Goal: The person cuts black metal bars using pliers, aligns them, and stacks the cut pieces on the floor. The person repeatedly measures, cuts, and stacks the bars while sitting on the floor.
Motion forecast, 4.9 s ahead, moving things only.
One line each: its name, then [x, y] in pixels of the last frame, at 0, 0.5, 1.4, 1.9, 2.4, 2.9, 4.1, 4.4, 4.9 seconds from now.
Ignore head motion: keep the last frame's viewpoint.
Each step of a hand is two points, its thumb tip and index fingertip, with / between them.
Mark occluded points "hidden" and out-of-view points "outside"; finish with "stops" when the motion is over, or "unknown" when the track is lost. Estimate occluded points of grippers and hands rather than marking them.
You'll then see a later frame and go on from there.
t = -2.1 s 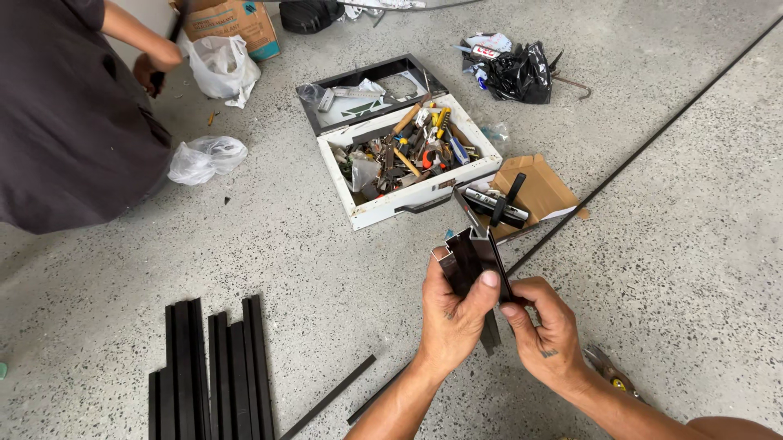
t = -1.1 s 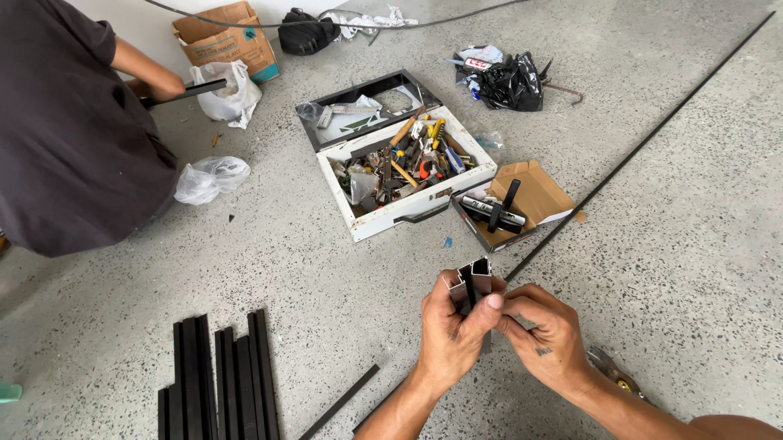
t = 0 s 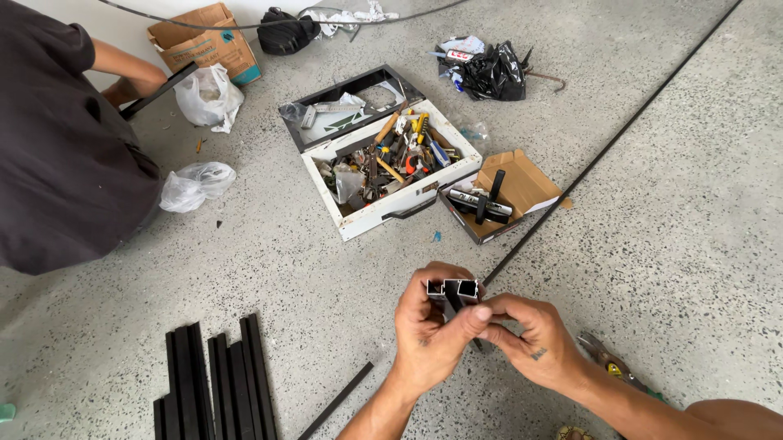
black metal profile bar: [449, 306] [447, 297] [455, 286] [447, 290] [445, 308] [452, 307] [469, 281] [474, 284] [471, 295]
narrow black metal profile bar: [470, 301] [467, 286] [472, 271] [490, 278] [651, 234] [569, 171] [506, 266] [507, 273] [493, 282]
left hand: [486, 311]/[463, 288] [485, 291]/[460, 274] [487, 271]/[462, 249] [481, 272]/[449, 246] [447, 256]/[438, 244] [458, 252]/[447, 240] [513, 284]/[487, 252] [517, 294]/[493, 264] [510, 292]/[495, 267]
right hand: [478, 328]/[477, 312] [486, 312]/[484, 324] [484, 330]/[484, 311] [495, 311]/[493, 296] [641, 208]/[632, 200] [523, 289]/[540, 242] [494, 361]/[495, 337] [494, 371]/[491, 344] [490, 339]/[483, 308]

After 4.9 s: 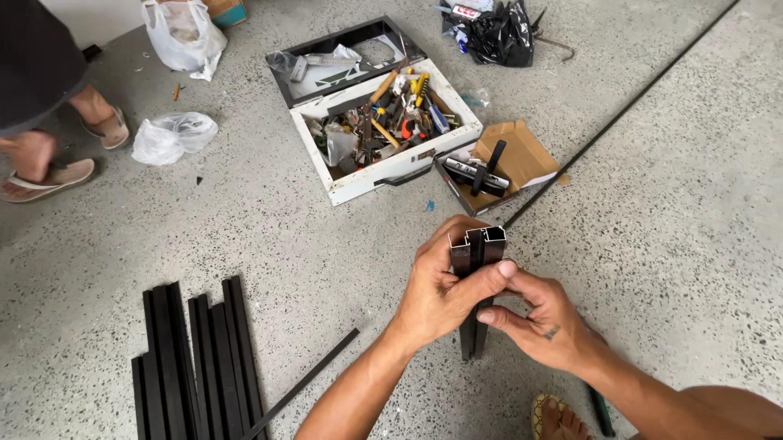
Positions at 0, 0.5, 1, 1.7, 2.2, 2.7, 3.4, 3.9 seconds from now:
black metal profile bar: [467, 269] [461, 273] [462, 270] [460, 277] [463, 281] [464, 283] [460, 285] [451, 264]
narrow black metal profile bar: [492, 257] [485, 266] [485, 257] [482, 271] [486, 276] [488, 278] [483, 280] [468, 258]
left hand: [512, 269]/[497, 241] [507, 274]/[476, 235] [503, 259]/[479, 241] [503, 280]/[485, 264] [506, 288]/[489, 268] [511, 289]/[491, 270] [513, 287]/[489, 273] [498, 262]/[475, 251]
right hand: [482, 314]/[477, 282] [483, 300]/[491, 294] [490, 297]/[492, 268] [487, 293]/[483, 280] [490, 298]/[485, 286] [492, 297]/[490, 290] [487, 299]/[491, 304] [478, 296]/[475, 279]

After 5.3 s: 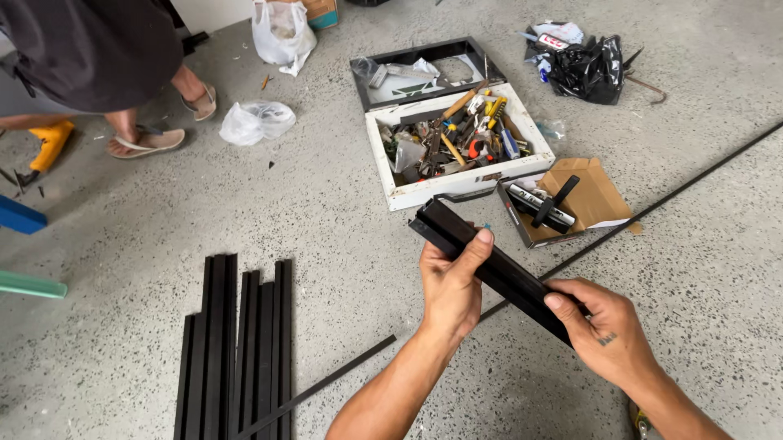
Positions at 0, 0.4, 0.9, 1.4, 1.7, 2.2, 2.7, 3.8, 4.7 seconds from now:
black metal profile bar: [520, 297] [581, 314] [557, 291] [542, 291] [515, 284] [470, 278] [411, 266] [377, 254] [385, 253]
narrow black metal profile bar: [529, 287] [591, 308] [562, 288] [546, 288] [520, 280] [474, 274] [416, 262] [381, 252] [390, 250]
left hand: [484, 237]/[472, 232] [485, 251]/[477, 238] [499, 284]/[485, 264] [513, 300]/[499, 276] [484, 291]/[468, 267] [473, 289]/[457, 267] [457, 288]/[443, 266] [378, 267]/[370, 248] [346, 258]/[343, 241]
right hand: [548, 300]/[542, 293] [550, 290]/[556, 288] [543, 299]/[553, 278] [545, 303]/[552, 285] [566, 299]/[575, 286] [576, 299]/[583, 286] [587, 296]/[603, 274] [538, 292]/[552, 271] [606, 290]/[616, 277]

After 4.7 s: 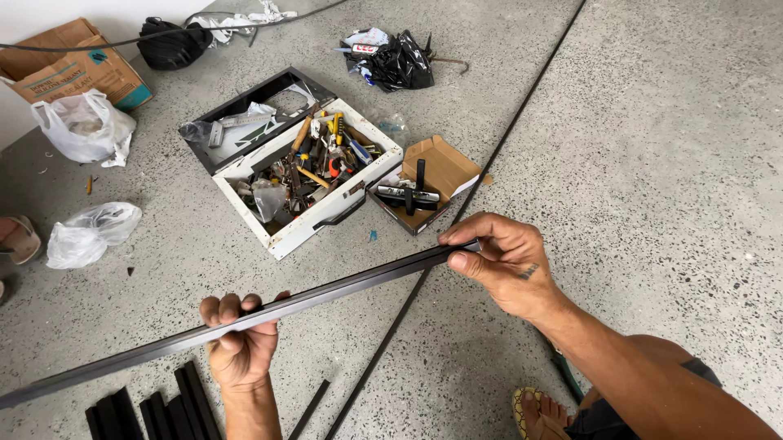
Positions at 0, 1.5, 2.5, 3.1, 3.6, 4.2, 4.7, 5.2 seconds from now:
black metal profile bar: [251, 320] [377, 364] [385, 353] [408, 336] [404, 338] [327, 344] [263, 367] [270, 346]
narrow black metal profile bar: [254, 315] [383, 367] [391, 355] [416, 340] [413, 341] [332, 348] [268, 371] [274, 348]
left hand: [224, 341]/[214, 325] [447, 306]/[430, 278] [439, 310]/[432, 282] [419, 331]/[412, 326] [422, 327]/[420, 324] [368, 334]/[354, 314] [331, 337]/[325, 315] [378, 312]/[377, 294]
right hand: [454, 258]/[455, 243] [455, 285]/[438, 281] [442, 300]/[434, 283] [425, 343]/[423, 306] [436, 320]/[426, 300] [479, 265]/[473, 240] [471, 266]/[471, 247] [438, 305]/[425, 262]

